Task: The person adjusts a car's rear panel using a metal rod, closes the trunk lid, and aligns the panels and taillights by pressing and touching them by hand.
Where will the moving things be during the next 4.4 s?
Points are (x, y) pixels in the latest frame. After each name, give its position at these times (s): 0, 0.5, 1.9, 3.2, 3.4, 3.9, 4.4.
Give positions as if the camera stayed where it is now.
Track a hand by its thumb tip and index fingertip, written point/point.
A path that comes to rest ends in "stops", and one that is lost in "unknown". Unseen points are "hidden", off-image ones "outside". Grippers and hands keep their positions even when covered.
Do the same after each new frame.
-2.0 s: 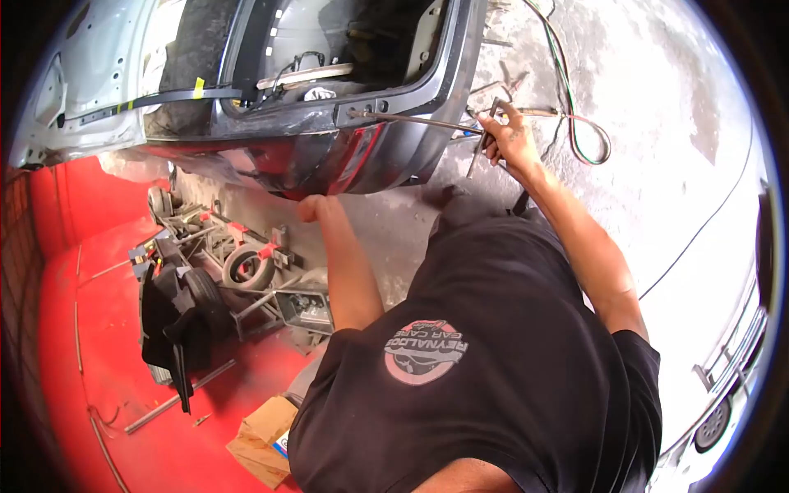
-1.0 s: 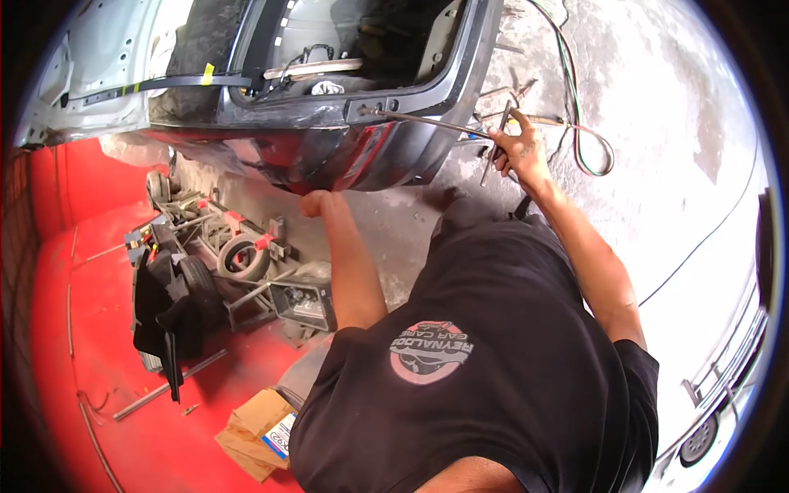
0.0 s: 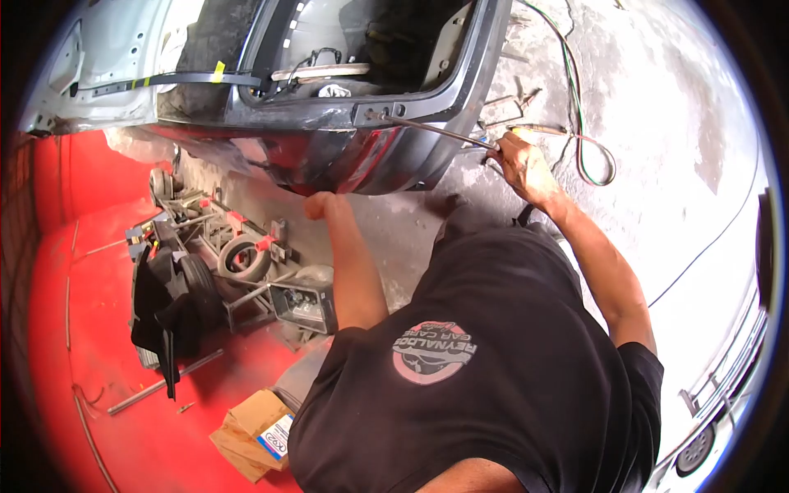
metal T-handle socket wrench: (446, 132) (445, 131) (525, 178) (483, 140) (477, 130) (467, 123) (463, 125)
left hand: (317, 207)/(320, 203) (314, 202)/(316, 198) (437, 148)/(443, 148) (420, 124)/(413, 117) (422, 118)/(405, 112) (427, 116)/(399, 109) (429, 116)/(394, 111)
right hand: (495, 154)/(500, 152) (498, 149)/(502, 153) (593, 210)/(589, 212) (539, 165)/(536, 166) (530, 146)/(526, 146) (516, 139)/(513, 137) (512, 146)/(509, 142)

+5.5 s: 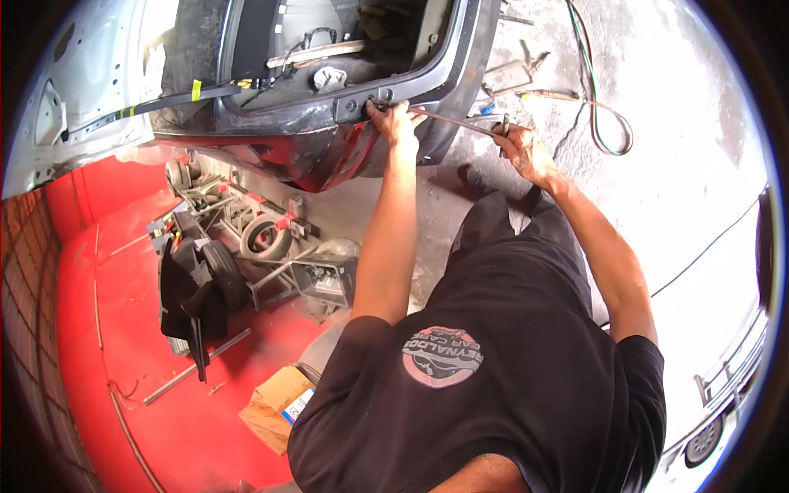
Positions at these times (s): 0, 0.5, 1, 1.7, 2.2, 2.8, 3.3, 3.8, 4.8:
left hand: (406, 103)/(367, 102) (404, 105)/(369, 103) (430, 106)/(437, 105) (427, 105)/(433, 109) (422, 100)/(429, 105) (418, 104)/(425, 108) (415, 100)/(422, 103) (426, 104)/(429, 106) (418, 99)/(423, 103)
right hand: (508, 153)/(499, 139) (497, 144)/(501, 140) (493, 125)/(487, 140) (499, 138)/(504, 139) (495, 136)/(502, 126) (491, 150)/(500, 140) (501, 150)/(500, 129) (505, 144)/(504, 116) (507, 132)/(506, 114)

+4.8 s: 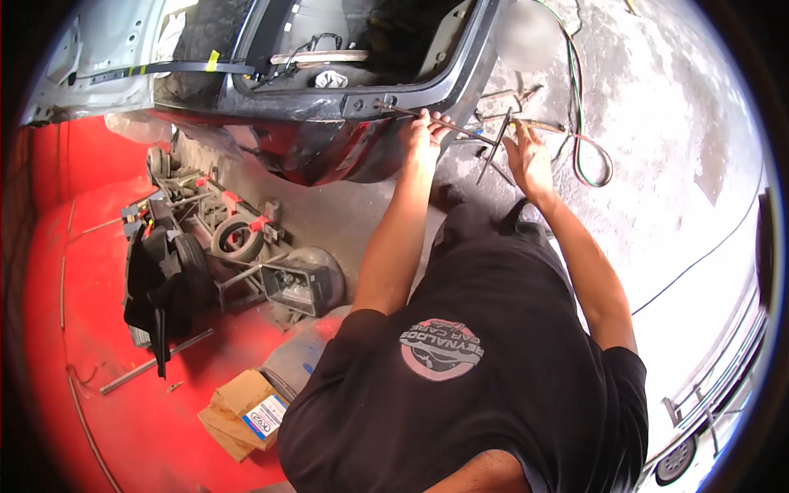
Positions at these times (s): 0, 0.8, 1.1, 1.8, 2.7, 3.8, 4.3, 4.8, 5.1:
metal T-handle socket wrench: (449, 126) (448, 127) (447, 126) (429, 121) (431, 119) (573, 238) (583, 244) (582, 254) (586, 269)
left hand: (423, 108)/(428, 113) (420, 108)/(423, 112) (420, 107)/(422, 111) (317, 192)/(327, 181) (290, 182)/(300, 168) (410, 147)/(399, 116) (422, 150)/(415, 113) (415, 148)/(407, 116) (423, 140)/(410, 128)
right hand: (503, 147)/(505, 131) (491, 140)/(490, 149) (498, 151)/(501, 130) (483, 145)/(467, 127) (474, 141)/(470, 132) (573, 268)/(573, 266) (578, 273)/(580, 270) (577, 281)/(576, 284) (577, 289)/(576, 289)

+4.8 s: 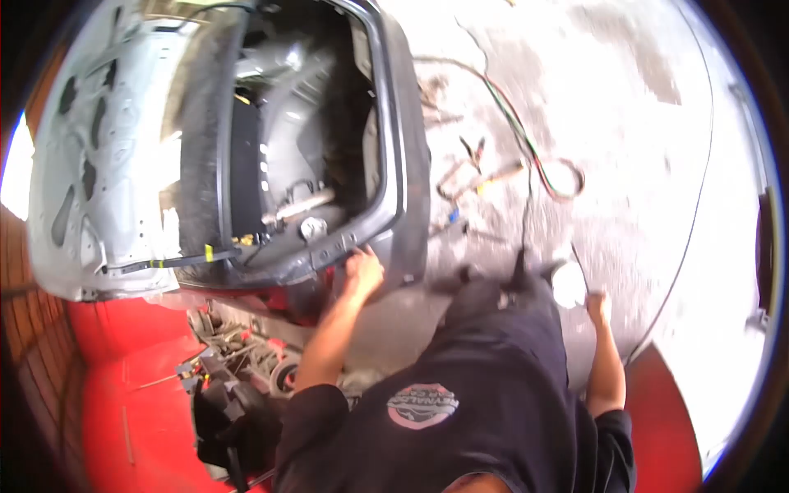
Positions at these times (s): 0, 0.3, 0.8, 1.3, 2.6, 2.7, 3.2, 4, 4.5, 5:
metal T-handle socket wrench: (582, 271) (588, 284) (601, 273) (646, 205) (585, 25) (576, 14) outside outside outside outside
left hand: (379, 269)/(363, 246) (380, 262)/(368, 255) (377, 249)/(367, 246) (390, 251)/(381, 250) outside outside outside (501, 13)/(501, 20) (508, 42)/(508, 45) (522, 33)/(520, 37)
right hand: (589, 298)/(590, 301) (589, 306)/(589, 307) (605, 293)/(605, 294) (650, 227)/(648, 232) (594, 26)/(597, 32) (583, 11)/(587, 16) outside outside outside outside

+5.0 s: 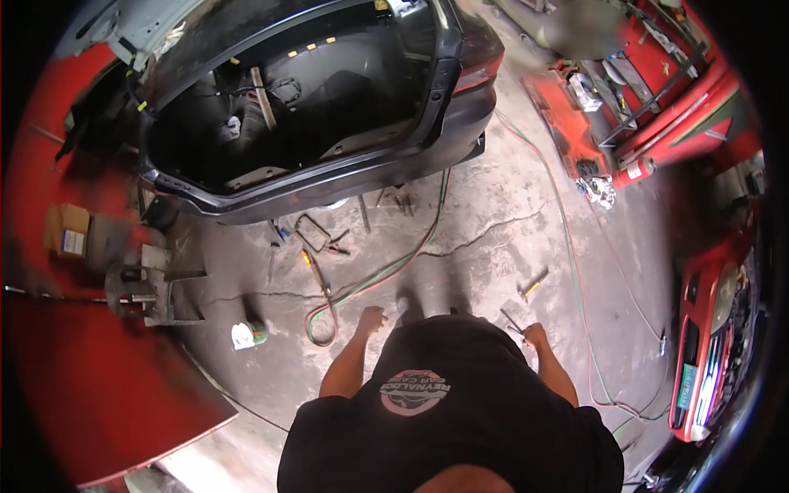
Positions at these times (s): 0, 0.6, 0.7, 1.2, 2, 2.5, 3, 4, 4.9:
metal T-handle socket wrench: (514, 324) (526, 328) (526, 332) (521, 311) (523, 328) (509, 319) (461, 280) (378, 222) (411, 187)
left hand: (385, 315)/(387, 310) (413, 332)/(410, 328) (410, 341)/(408, 335) (414, 345)/(413, 339) (417, 346)/(416, 336) (411, 348)/(407, 343) (426, 309)/(422, 310) (398, 234)/(398, 241) (434, 204)/(432, 211)
right hand: (522, 336)/(522, 339) (531, 332)/(534, 340) (532, 334)/(535, 342) (529, 320)/(533, 324) (529, 333)/(532, 337) (515, 326)/(518, 329) (477, 288)/(474, 288) (527, 70)/(531, 82) (505, 56)/(506, 62)

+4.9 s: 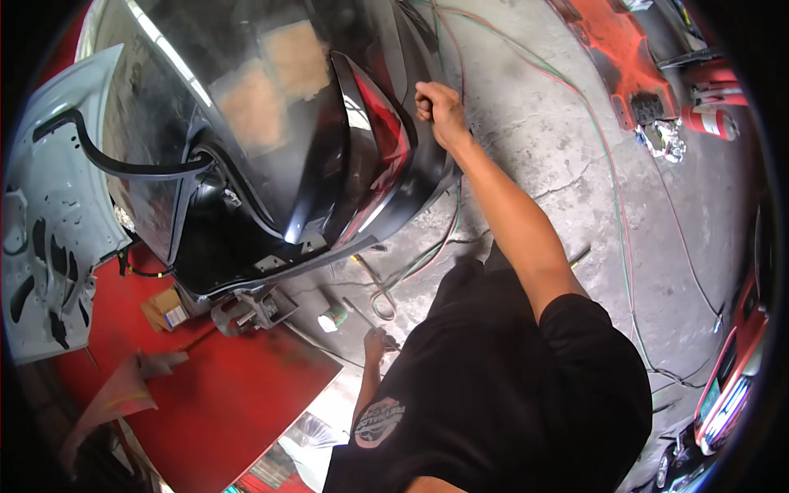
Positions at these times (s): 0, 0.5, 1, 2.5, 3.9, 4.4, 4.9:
metal T-handle socket wrench: (362, 317) (386, 328) (360, 310) (394, 360) hidden hidden (306, 335)
car trunk lid with pale gray underside: (55, 222) (55, 222) (55, 222) (55, 222) hidden hidden (103, 226)
left hand: (383, 331)/(385, 332) (404, 344)/(407, 347) (375, 325)/(378, 328) (405, 364)/(408, 364) unknown
right hand: (422, 87)/(427, 102) (406, 113)/(416, 121) (405, 116)/(414, 118) (395, 303)/(391, 294) unknown

